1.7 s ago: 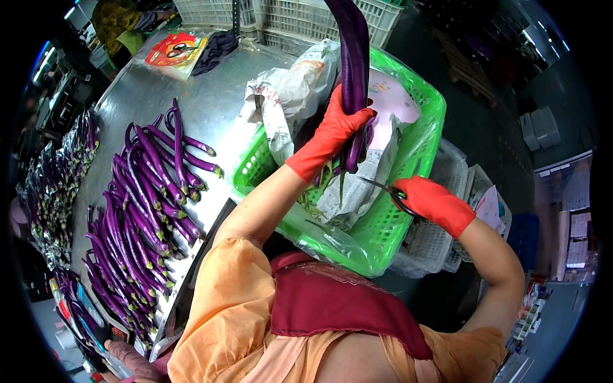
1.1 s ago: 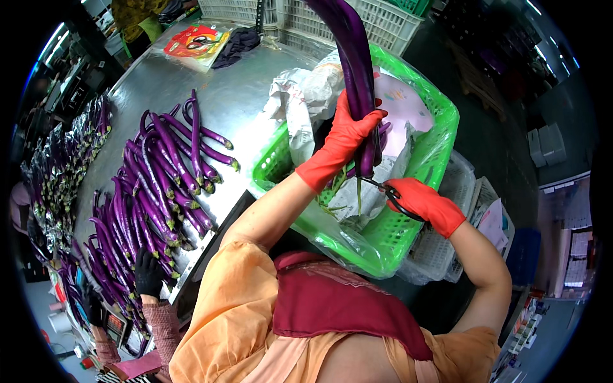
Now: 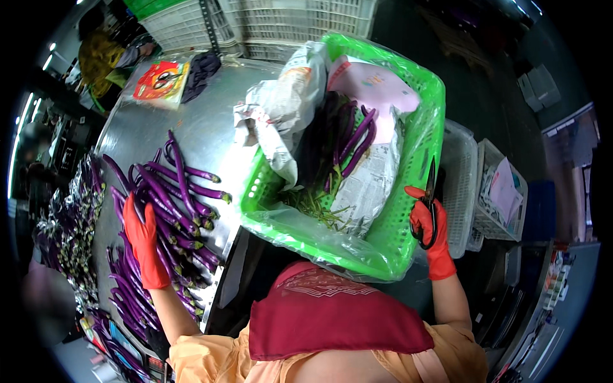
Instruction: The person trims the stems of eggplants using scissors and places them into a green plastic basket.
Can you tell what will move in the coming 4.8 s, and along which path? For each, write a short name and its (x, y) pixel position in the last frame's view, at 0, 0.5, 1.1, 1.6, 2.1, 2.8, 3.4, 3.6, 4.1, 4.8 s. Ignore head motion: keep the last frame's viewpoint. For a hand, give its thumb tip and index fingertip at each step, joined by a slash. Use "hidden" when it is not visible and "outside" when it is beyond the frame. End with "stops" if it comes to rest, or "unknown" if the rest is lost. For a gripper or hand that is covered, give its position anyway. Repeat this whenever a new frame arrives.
black-handled scissors: (428, 201) (427, 222) (426, 227) (421, 227) (415, 206) (392, 172) (402, 121) (398, 133) (411, 163) (382, 212)
pair of long purple eggplants: hidden (349, 139) (355, 139) (355, 138) (323, 93) (290, 92) (351, 103) (375, 106) (361, 110) (297, 97)
left hand: (147, 206)/(130, 192) (340, 188)/(337, 182) (341, 168)/(335, 147) (348, 170)/(339, 157) (331, 121)/(347, 91) (277, 98)/(312, 56) (350, 164)/(365, 109) (360, 182)/(368, 110) (351, 159)/(370, 128) (284, 101)/(307, 47)
right hand: (419, 205)/(410, 193) (413, 219)/(410, 203) (410, 229)/(408, 208) (406, 227)/(405, 208) (402, 211)/(400, 193) (373, 178)/(374, 154) (380, 123)/(387, 82) (377, 125)/(389, 86) (379, 159)/(386, 127) (373, 232)/(371, 200)

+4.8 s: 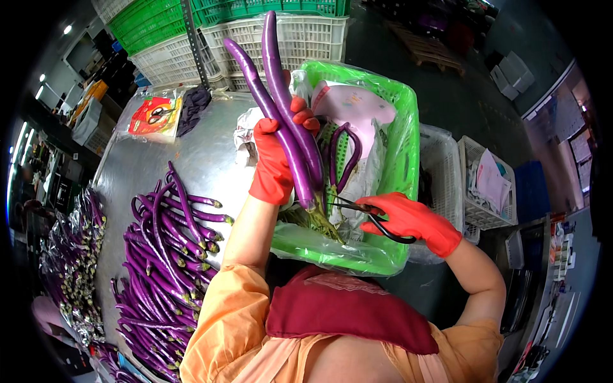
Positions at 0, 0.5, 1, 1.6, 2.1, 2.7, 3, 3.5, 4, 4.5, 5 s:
black-handled scissors: (372, 212) (389, 199) (379, 199) (413, 193) (409, 215) (406, 211) (393, 185) (382, 181) (402, 179) (415, 190) (406, 188)
pair of long purple eggplants: (285, 120) (295, 116) (268, 108) (158, 237) hidden hidden hidden hidden hidden hidden hidden
long eggplant with bent tip: hidden hidden hidden hidden (300, 143) (327, 134) (350, 142) (378, 131) (389, 129) (401, 137) (387, 135)
dark curved eggplant: hidden hidden hidden hidden hidden (336, 130) (333, 102) (292, 102) (338, 145) (344, 157) (333, 150)
left hand: (276, 124)/(289, 78) (306, 128)/(307, 101) (291, 132)/(271, 112) (146, 212)/(131, 197) (310, 171)/(298, 169) (333, 152)/(333, 147) (339, 140)/(364, 122) (338, 132)/(329, 105) (335, 146)/(350, 141) (344, 166)/(353, 134) (328, 156)/(348, 144)
right hand: (367, 230)/(361, 203) (390, 203)/(382, 195) (383, 200)/(381, 196) (405, 198)/(398, 187) (402, 214)/(393, 203) (395, 211)/(391, 198) (381, 188)/(373, 177) (368, 180)/(362, 168) (389, 181)/(385, 170) (402, 188)/(397, 176) (391, 191)/(391, 176)

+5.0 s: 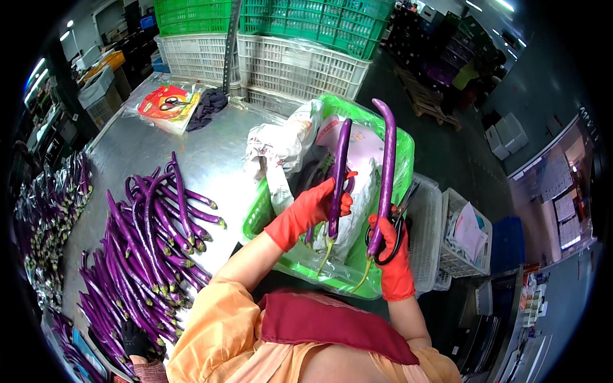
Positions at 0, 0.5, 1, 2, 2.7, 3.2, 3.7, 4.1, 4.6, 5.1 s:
black-handled scissors: (397, 220) (387, 214) (418, 232) (376, 241) (375, 241) (416, 215) (454, 238) (430, 276) (436, 262) (376, 201)
long eggplant with bent tip: (388, 172) (372, 170) (405, 184) hidden hidden hidden hidden hidden hidden hidden
dark curved eggplant: (339, 177) (342, 175) (344, 175) (339, 150) (337, 159) (408, 182) (445, 216) hidden hidden hidden
slender eggplant: hidden hidden hidden hidden hidden hidden hidden hidden (311, 178) (354, 155)
thick eggplant: hidden hidden hidden hidden hidden hidden hidden hidden (321, 175) (365, 157)
left hand: (335, 181)/(352, 175) (344, 192)/(349, 170) (344, 173)/(353, 160) (326, 141)/(357, 139) (331, 146)/(349, 148) (406, 185)/(417, 183) (327, 180)/(324, 182) (291, 212)/(284, 204) (319, 186)/(318, 188) (359, 185)/(370, 181)
right hand: (384, 221)/(384, 208) (374, 215)/(374, 201) (414, 220)/(406, 211) (368, 255)/(367, 234) (371, 254)/(371, 236) (400, 217)/(405, 200) (444, 239)/(453, 225) (421, 274)/(427, 264) (427, 258)/(432, 248) (363, 205)/(370, 188)

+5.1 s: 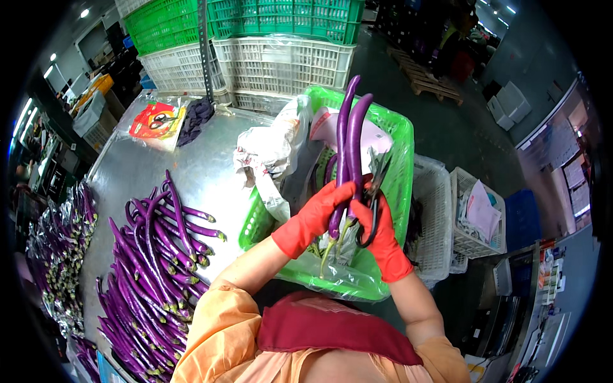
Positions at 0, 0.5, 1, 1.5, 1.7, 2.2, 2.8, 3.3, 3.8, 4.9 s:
black-handled scissors: (372, 199) (387, 210) (386, 210) (380, 237) (378, 244) (373, 235) (387, 208) (451, 234) (431, 234) (424, 276)
slender eggplant: (342, 153) (314, 145) (317, 154) (297, 156) (301, 142) (298, 157) (311, 146) (445, 171) hidden hidden
thick eggplant: (354, 153) (362, 161) (350, 164) (315, 162) (320, 156) (314, 158) (325, 149) (228, 159) hidden hidden
thin eggplant with hooked tip: (320, 207) (320, 207) (320, 207) (320, 207) (320, 207) (320, 207) (320, 207) (320, 207) (320, 207) (328, 176)
left hand: (350, 186)/(363, 178) (319, 166)/(338, 168) (324, 177)/(333, 174) (314, 170)/(322, 157) (322, 165)/(327, 151) (325, 168)/(329, 155) (339, 172)/(338, 158) (232, 166)/(226, 158) (299, 184)/(301, 187) (336, 209)/(326, 202)
right hand: (358, 206)/(364, 185) (375, 220)/(373, 192) (362, 219)/(367, 192) (368, 243)/(364, 226) (371, 261)/(371, 234) (370, 241)/(372, 228) (373, 221)/(376, 203) (434, 230)/(445, 214) (418, 234)/(423, 222) (411, 275)/(419, 267)

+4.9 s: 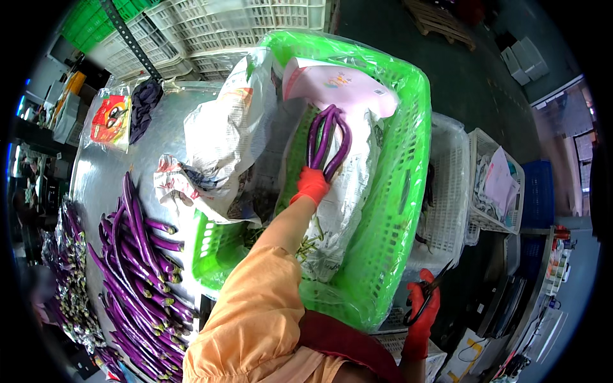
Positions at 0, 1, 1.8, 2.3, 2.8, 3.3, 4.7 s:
black-handled scissors: (428, 290) (413, 283) (384, 314) (339, 306) (235, 278) (213, 297) (261, 209)
pair of curved eggplants: (331, 142) (343, 196) (366, 154) (300, 150) (183, 179) (176, 177) (243, 170)
thin eggplant with hooked tip: (313, 144) (368, 232) (374, 218) (200, 219) (119, 228) (132, 216) (170, 128)
left hand: (327, 183)/(315, 174) (308, 314)/(342, 293) (343, 339)/(375, 307) (292, 320)/(285, 291) (188, 279)/(144, 247) (173, 248)/(170, 234) (198, 157)/(198, 152)
right hand: (414, 288)/(424, 274) (385, 291)/(394, 261) (330, 315)/(373, 278) (299, 307)/(311, 256) (226, 288)/(215, 247) (207, 301)/(198, 268) (243, 219)/(252, 174)

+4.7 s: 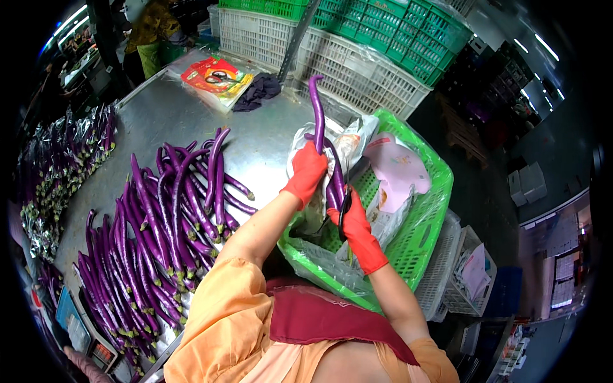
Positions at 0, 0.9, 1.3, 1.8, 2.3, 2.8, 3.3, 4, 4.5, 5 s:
black-handled scissors: (344, 211) (342, 204) (366, 259) (365, 244) (384, 236) (386, 242) (365, 256) (402, 261) (389, 256) (381, 243)
pair of curved eggplants: (334, 182) (332, 173) (345, 209) (348, 214) (352, 201) (366, 188) (347, 203) (397, 187) (384, 176) (377, 166)
thin eggplant with hooked tip: (319, 124) (317, 128) (312, 137) (355, 155) (310, 143) (276, 156) (308, 112) (271, 117) (275, 143) (298, 164)
crumpled newspaper sheet: (335, 153) (340, 152) (338, 155) (323, 142) (326, 153) (316, 156) stops
left hand: (322, 155)/(318, 152) (321, 158)/(318, 157) (317, 154)/(314, 151) (347, 166)/(344, 157) (317, 159)/(314, 163) (288, 160)/(291, 162) (313, 152)/(308, 148) (280, 141)/(283, 120) (281, 174)/(291, 147) (319, 188)/(330, 182)
right hand: (329, 211)/(348, 186) (329, 210)/(344, 181) (356, 264)/(367, 233) (350, 248)/(362, 217) (367, 246)/(383, 214) (397, 235)/(378, 232) (378, 248)/(359, 250) (415, 264)/(398, 246) (406, 255)/(384, 239) (407, 235)/(375, 211)

